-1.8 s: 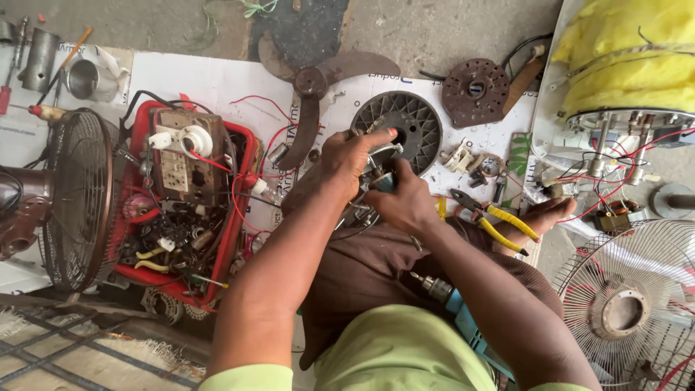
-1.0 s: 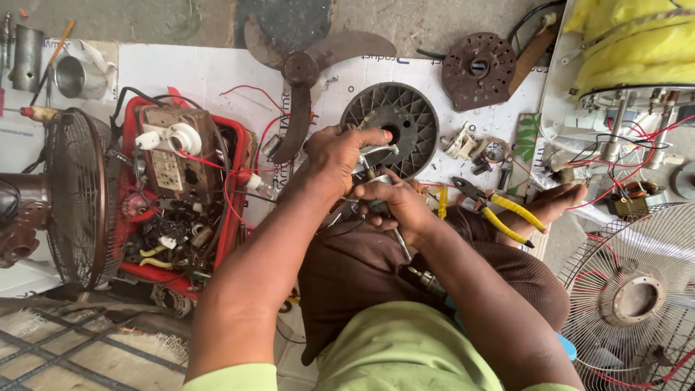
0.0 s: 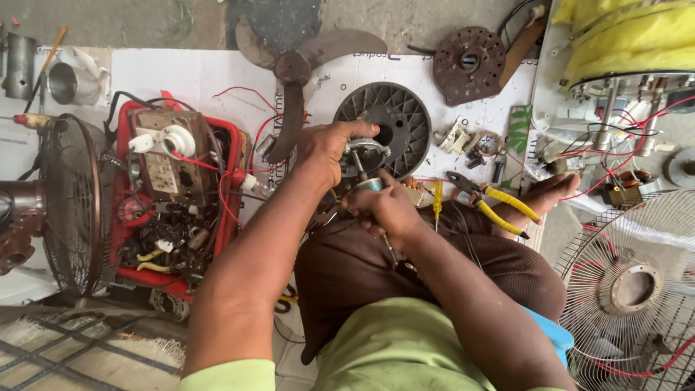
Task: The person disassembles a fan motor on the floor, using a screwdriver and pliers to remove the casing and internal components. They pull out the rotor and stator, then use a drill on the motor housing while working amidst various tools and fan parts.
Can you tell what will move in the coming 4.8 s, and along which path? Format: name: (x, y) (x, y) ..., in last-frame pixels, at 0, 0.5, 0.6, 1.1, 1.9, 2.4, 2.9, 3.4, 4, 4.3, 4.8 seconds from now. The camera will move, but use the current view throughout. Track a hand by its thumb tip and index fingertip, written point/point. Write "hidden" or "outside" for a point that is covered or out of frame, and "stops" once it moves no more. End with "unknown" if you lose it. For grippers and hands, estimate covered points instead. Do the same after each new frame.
teal motor rotor with steel shaft: (369, 189) (370, 200) (373, 208) (374, 222) (395, 192) (393, 193) (390, 191) (387, 192) (381, 204) (380, 220) (386, 223)
silver motor end cover: (364, 150) (348, 170) (349, 180) (347, 202) (377, 160) (375, 159) (382, 149) (384, 148) (359, 161) (349, 205) (352, 211)
left hand: (371, 130)/(363, 126) (337, 145)/(347, 144) (336, 169)/(352, 156) (338, 188)/(362, 176) (342, 224)/(330, 167) (372, 175)/(358, 139) (367, 158)/(363, 131) (375, 160)/(365, 131) (381, 165)/(365, 137) (331, 255)/(338, 170) (351, 244)/(372, 184)
right hand: (354, 200)/(360, 182) (362, 219)/(362, 187) (362, 231)/(354, 200) (368, 245)/(357, 221) (397, 208)/(383, 187) (389, 204)/(384, 181) (375, 183)/(382, 178) (380, 169)/(382, 180) (371, 217)/(367, 193) (379, 243)/(357, 218) (369, 248)/(372, 232)

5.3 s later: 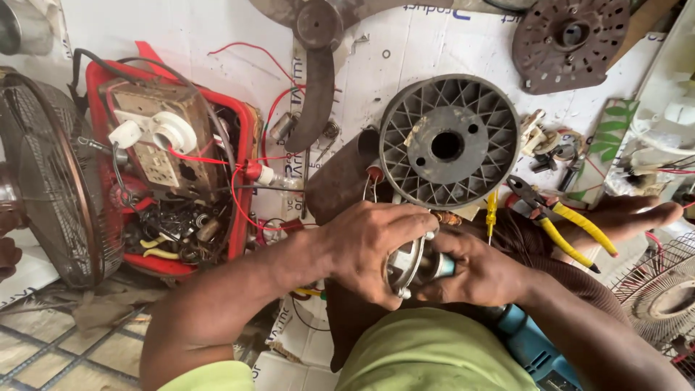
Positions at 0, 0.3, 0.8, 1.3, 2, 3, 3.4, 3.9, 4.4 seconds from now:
teal motor rotor with steel shaft: (439, 265) (446, 267) (519, 256) (524, 273) (519, 284) (481, 306) (479, 323) stops
silver motor end cover: (407, 264) (411, 270) (373, 229) (381, 233) (372, 208) (363, 246) stops
left hand: (397, 292)/(431, 222) (401, 300)/(434, 229) (386, 269)/(406, 194) (396, 256)/(392, 207) (362, 215)/(358, 181) (440, 287)/(453, 274) (422, 297)/(439, 281) (435, 318)/(444, 299) (443, 323)/(449, 309)
right hand: (427, 298)/(414, 269) (441, 301)/(424, 274) (495, 284)/(500, 265) (506, 295)/(513, 273) (497, 295)/(501, 271) (458, 324)/(478, 269) (451, 333)/(475, 282) (447, 340)/(455, 291) (446, 338)/(456, 290)

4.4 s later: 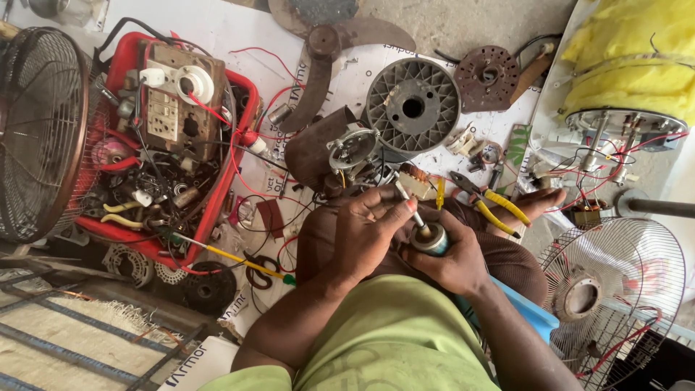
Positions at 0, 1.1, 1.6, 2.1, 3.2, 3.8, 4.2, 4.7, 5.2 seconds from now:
teal motor rotor with steel shaft: (430, 239) (419, 200) (417, 220) (422, 210) (425, 190) (440, 182) (415, 147) (419, 142) (404, 132)
small yellow screwdriver: (440, 192) (440, 192) (440, 192) (440, 192) (440, 192) (440, 192) (440, 192) (449, 230) (428, 170)
small beige plastic shaft collar: hidden (433, 215) (432, 223) (432, 231) (439, 202) (454, 182) (427, 144) (427, 139) (411, 132)
left hand: (409, 203)/(413, 198) (413, 200)/(408, 183) (413, 224)/(410, 204) (420, 216)/(417, 197) (434, 182)/(418, 173) (450, 201)/(450, 155) (437, 174)/(427, 127) (438, 177)/(422, 136) (417, 161)/(411, 122)
right hand: (406, 255)/(415, 215) (471, 192)/(427, 204) (438, 229)/(428, 226) (448, 223)/(444, 213) (447, 209)/(447, 197) (468, 183)/(464, 173) (467, 189)/(467, 185) (465, 207)/(481, 187) (441, 187)/(433, 180)

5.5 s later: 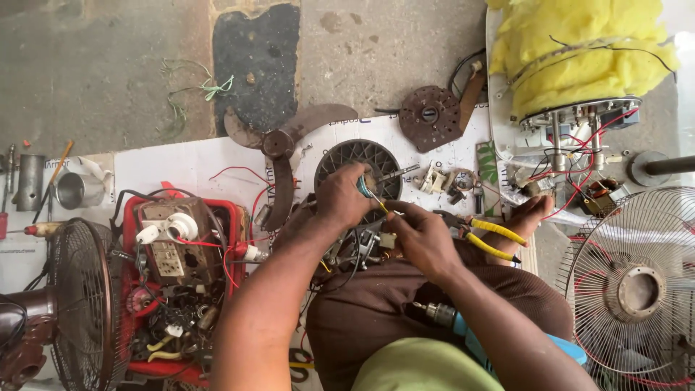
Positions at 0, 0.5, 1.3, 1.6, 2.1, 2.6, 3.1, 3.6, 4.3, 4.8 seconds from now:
teal motor rotor with steel shaft: (365, 186) (365, 184) (359, 178) (361, 181) (360, 183) (358, 179) (356, 177) (358, 178) (359, 177) (377, 226)
small yellow screwdriver: (382, 206) (373, 219) (390, 212) (382, 203) (376, 202) (371, 196) (368, 191) (372, 198) (376, 204) (427, 255)
small beige plastic shaft collar: (372, 182) (372, 181) (366, 176) (368, 179) (366, 181) (365, 176) (363, 172) (366, 173) (365, 172) (396, 232)
left hand: (383, 202)/(368, 169) (371, 188)/(365, 170) (381, 201)/(363, 168) (376, 210)/(371, 176) (371, 202)/(369, 178) (382, 197)/(363, 174) (374, 189)/(363, 175) (367, 188)/(364, 177) (372, 187)/(363, 171) (378, 225)/(386, 198)
right hand: (388, 218)/(384, 206) (369, 225)/(374, 202) (400, 224)/(398, 213) (391, 213)/(382, 206) (382, 217)/(373, 203) (370, 216)/(367, 198) (364, 213)/(367, 193) (373, 213)/(371, 195) (378, 212)/(374, 194) (438, 197)/(426, 205)

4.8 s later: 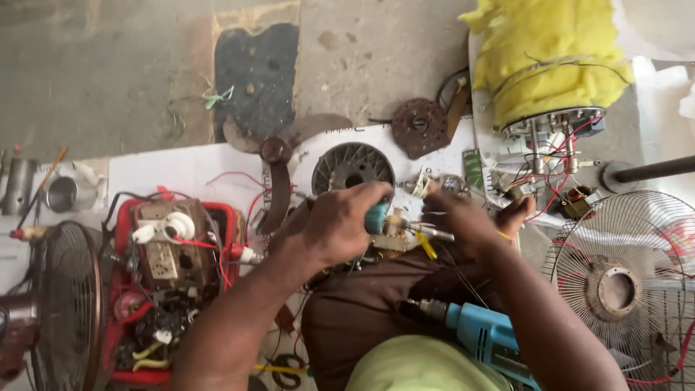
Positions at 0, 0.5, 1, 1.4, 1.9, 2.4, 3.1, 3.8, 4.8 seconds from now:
teal motor rotor with steel shaft: (378, 217) (385, 239) (387, 242) (397, 247) (400, 251) (395, 246) (404, 240) (395, 245) (402, 229)
small beige plastic shaft collar: (395, 223) (393, 253) (395, 260) (406, 268) (406, 273) (403, 268) (402, 267) (402, 266) (408, 250)
left hand: (378, 217)/(387, 191) (387, 233)/(406, 202) (394, 227)/(396, 228) (405, 247)/(411, 234) (411, 245)/(415, 240) (419, 241)/(414, 244) (420, 218)/(416, 229) (413, 237)/(412, 237) (412, 204)/(410, 203)
right hand: (432, 198)/(420, 207) (401, 251)/(399, 234) (410, 256)/(399, 242) (426, 249)/(412, 235) (420, 262)/(402, 273) (413, 262)/(404, 265) (412, 256)/(403, 257) (413, 253)/(393, 269) (428, 225)/(410, 231)

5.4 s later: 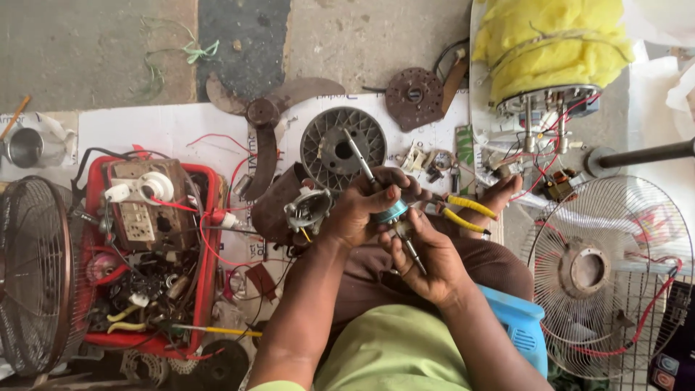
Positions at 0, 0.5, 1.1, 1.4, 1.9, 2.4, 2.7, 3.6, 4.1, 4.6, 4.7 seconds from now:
teal motor rotor with steel shaft: (389, 210) (389, 210) (345, 156) (324, 160) (325, 174) (348, 174) (365, 183) (371, 213) (367, 229) (348, 238) (335, 232)
small beige plastic shaft collar: (401, 228) (401, 232) (402, 235) (420, 205) (431, 152) (439, 114) stops
left hand: (393, 193)/(403, 183) (403, 189)/(403, 178) (351, 127)/(349, 122) (324, 123)/(328, 123) (319, 157)/(324, 153) (372, 180)/(346, 151) (382, 199)/(348, 149) (372, 221)/(388, 205) (372, 233)/(391, 211) (346, 248)/(373, 212) (341, 241)/(357, 204)
right hand: (418, 212)/(400, 207) (414, 218)/(395, 219) (406, 236)/(403, 236) (437, 190)/(427, 192) (444, 129)/(456, 122) (435, 117)/(445, 109) (386, 178)/(369, 165) (381, 191)/(381, 203) (394, 175)/(389, 183) (457, 104)/(454, 118) (445, 126)/(448, 135)

